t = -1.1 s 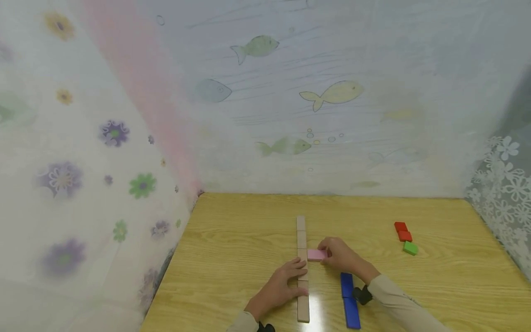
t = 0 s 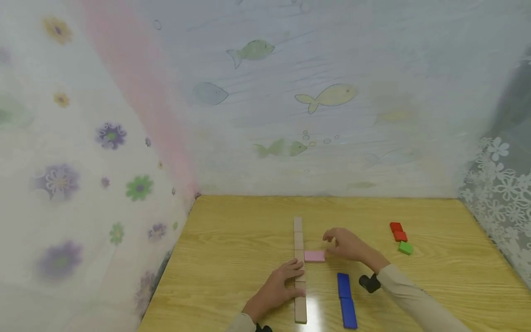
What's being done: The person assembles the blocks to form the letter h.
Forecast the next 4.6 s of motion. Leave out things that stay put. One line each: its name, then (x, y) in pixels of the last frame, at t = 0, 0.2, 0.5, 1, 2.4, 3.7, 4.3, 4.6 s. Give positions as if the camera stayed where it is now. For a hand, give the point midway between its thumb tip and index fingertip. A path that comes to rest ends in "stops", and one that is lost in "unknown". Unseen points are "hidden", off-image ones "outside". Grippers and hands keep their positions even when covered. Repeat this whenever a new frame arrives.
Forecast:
red square block: (400, 236) (400, 236) (400, 236) (400, 236) (401, 238) (395, 231) (372, 230) (364, 233)
right hand: (323, 245) (328, 240) (337, 235) (352, 230) (396, 239) (391, 233) (369, 232) (362, 235)

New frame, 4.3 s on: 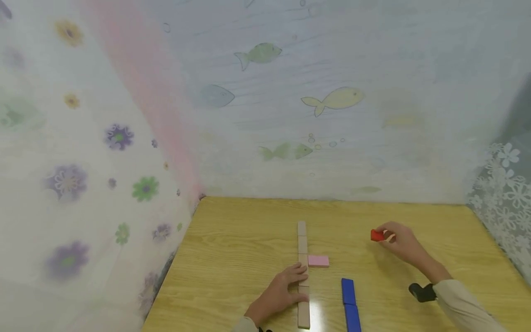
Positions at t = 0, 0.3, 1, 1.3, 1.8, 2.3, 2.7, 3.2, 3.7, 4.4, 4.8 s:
red square block: (377, 235) (370, 239) (356, 246) (352, 250) (345, 255) (340, 259) (337, 261) stops
right hand: (374, 237) (367, 240) (354, 247) (349, 251) (343, 257) (338, 260) (335, 262) (332, 261) (331, 263) (336, 255) (347, 246)

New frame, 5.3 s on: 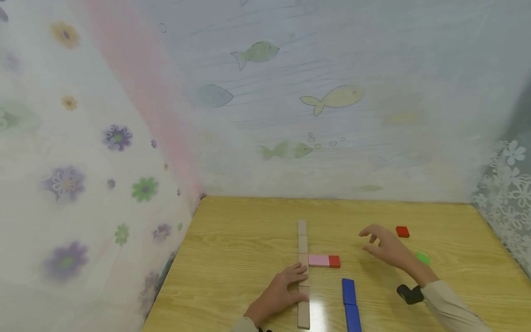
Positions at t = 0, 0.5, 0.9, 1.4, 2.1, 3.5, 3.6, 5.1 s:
red square block: (402, 231) (402, 231) (402, 231) (403, 231) (402, 232) (395, 230) (393, 230) (363, 247)
right hand: (358, 241) (367, 237) (376, 233) (392, 232) (397, 234) (389, 232) (388, 232) (359, 248)

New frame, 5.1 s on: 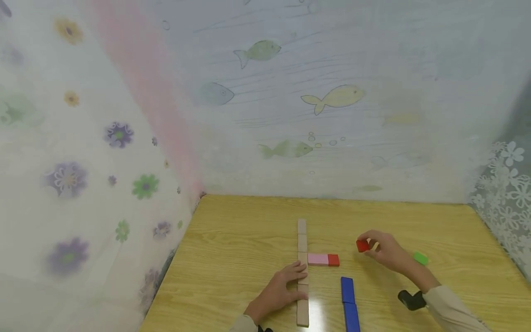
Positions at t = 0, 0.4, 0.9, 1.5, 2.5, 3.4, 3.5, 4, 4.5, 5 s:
red square block: (363, 245) (358, 249) (353, 253) (350, 257) (344, 260) stops
right hand: (358, 246) (354, 250) (349, 254) (345, 257) (339, 261) (346, 257) (348, 256) (356, 252) (365, 250) (386, 251)

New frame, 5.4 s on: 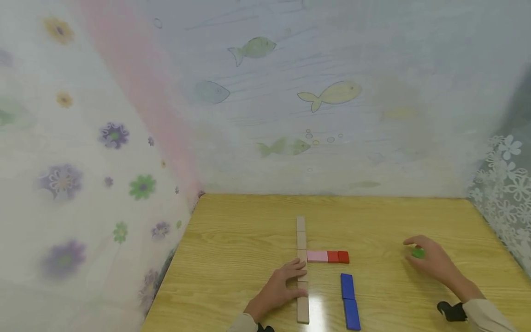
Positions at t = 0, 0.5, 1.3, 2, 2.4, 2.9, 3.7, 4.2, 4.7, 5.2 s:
green square block: (418, 253) (419, 254) (412, 253) (394, 249) (384, 248) (371, 252) (351, 262) (348, 266) (345, 268) (344, 268)
right hand: (400, 251) (412, 254) (406, 255) (389, 250) (380, 249) (367, 252) (345, 265) (344, 268) (342, 269) (340, 273)

